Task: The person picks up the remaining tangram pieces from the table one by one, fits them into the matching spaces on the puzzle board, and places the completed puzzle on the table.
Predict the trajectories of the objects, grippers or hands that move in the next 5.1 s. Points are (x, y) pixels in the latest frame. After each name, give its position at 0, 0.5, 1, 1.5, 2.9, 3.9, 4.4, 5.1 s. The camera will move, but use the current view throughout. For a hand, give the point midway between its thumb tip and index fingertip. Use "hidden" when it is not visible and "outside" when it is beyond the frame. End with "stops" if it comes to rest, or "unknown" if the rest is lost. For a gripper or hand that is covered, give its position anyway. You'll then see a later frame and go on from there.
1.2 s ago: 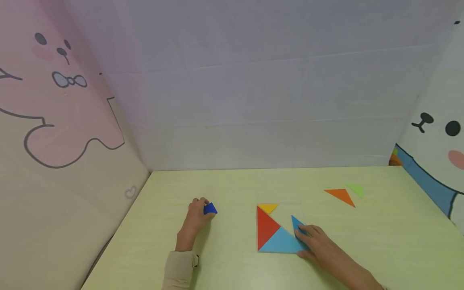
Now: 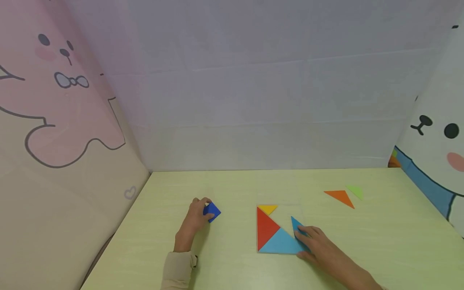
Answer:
dark blue square tangram piece: (212, 212) (213, 212) (218, 209) (231, 207) (256, 205) (271, 211) (276, 212) (278, 214)
left hand: (210, 208) (211, 207) (217, 205) (229, 203) (255, 201) (270, 206) (275, 207) (276, 210)

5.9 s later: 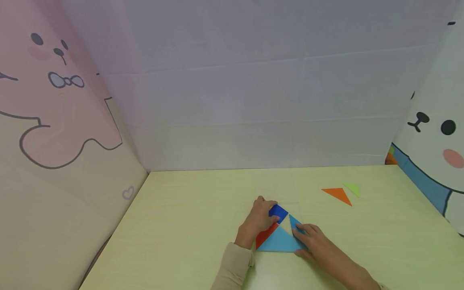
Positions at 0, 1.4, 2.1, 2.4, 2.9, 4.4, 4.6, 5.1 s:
left hand: (276, 211) (276, 211) (276, 219) (276, 222) stops

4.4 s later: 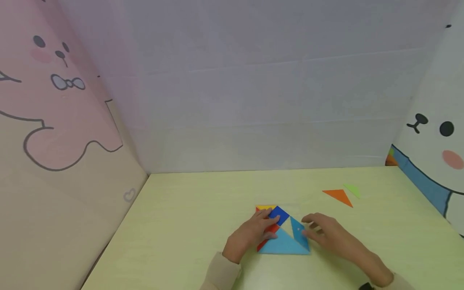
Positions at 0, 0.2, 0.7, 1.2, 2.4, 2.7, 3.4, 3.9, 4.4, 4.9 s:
right hand: (300, 229) (303, 226) (310, 217) (322, 209) (344, 194) (351, 192) (361, 191) stops

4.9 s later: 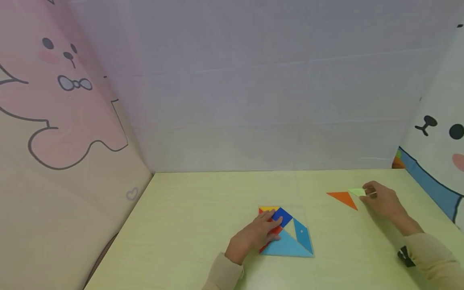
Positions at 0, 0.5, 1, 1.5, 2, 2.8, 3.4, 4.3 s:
small light green triangle tangram piece: (358, 192) (357, 192) (354, 192) (348, 196) (343, 201) (338, 209) (331, 212) (322, 214)
right hand: (362, 193) (360, 194) (357, 192) (351, 193) (345, 197) (337, 204) (329, 202) (321, 205)

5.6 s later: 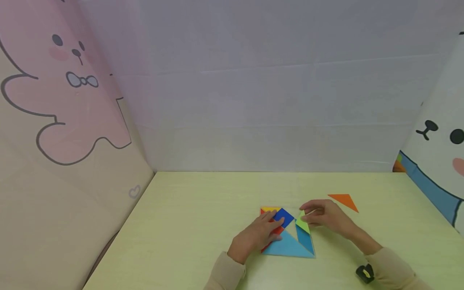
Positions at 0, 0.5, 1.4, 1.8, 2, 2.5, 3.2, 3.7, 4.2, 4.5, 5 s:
small light green triangle tangram piece: (302, 222) (296, 226) (293, 229) stops
right hand: (300, 214) (293, 218) (289, 222) (290, 223) (290, 222) (290, 222) (306, 211) (317, 207) (326, 204) (332, 203) (338, 201)

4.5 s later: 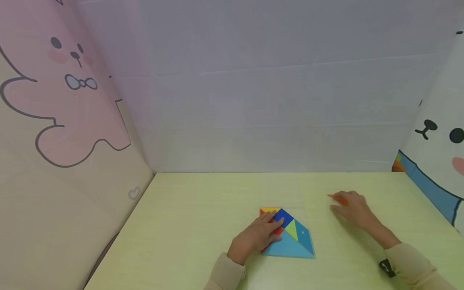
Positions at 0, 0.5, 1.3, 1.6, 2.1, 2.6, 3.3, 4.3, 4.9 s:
orange triangle tangram piece: (341, 199) (343, 199) (342, 200) (342, 200) (343, 200) (339, 199) (328, 200) (312, 205) (304, 210)
right hand: (331, 203) (338, 201) (341, 200) (343, 198) (342, 201) (338, 197) (327, 199) (309, 203) (302, 207)

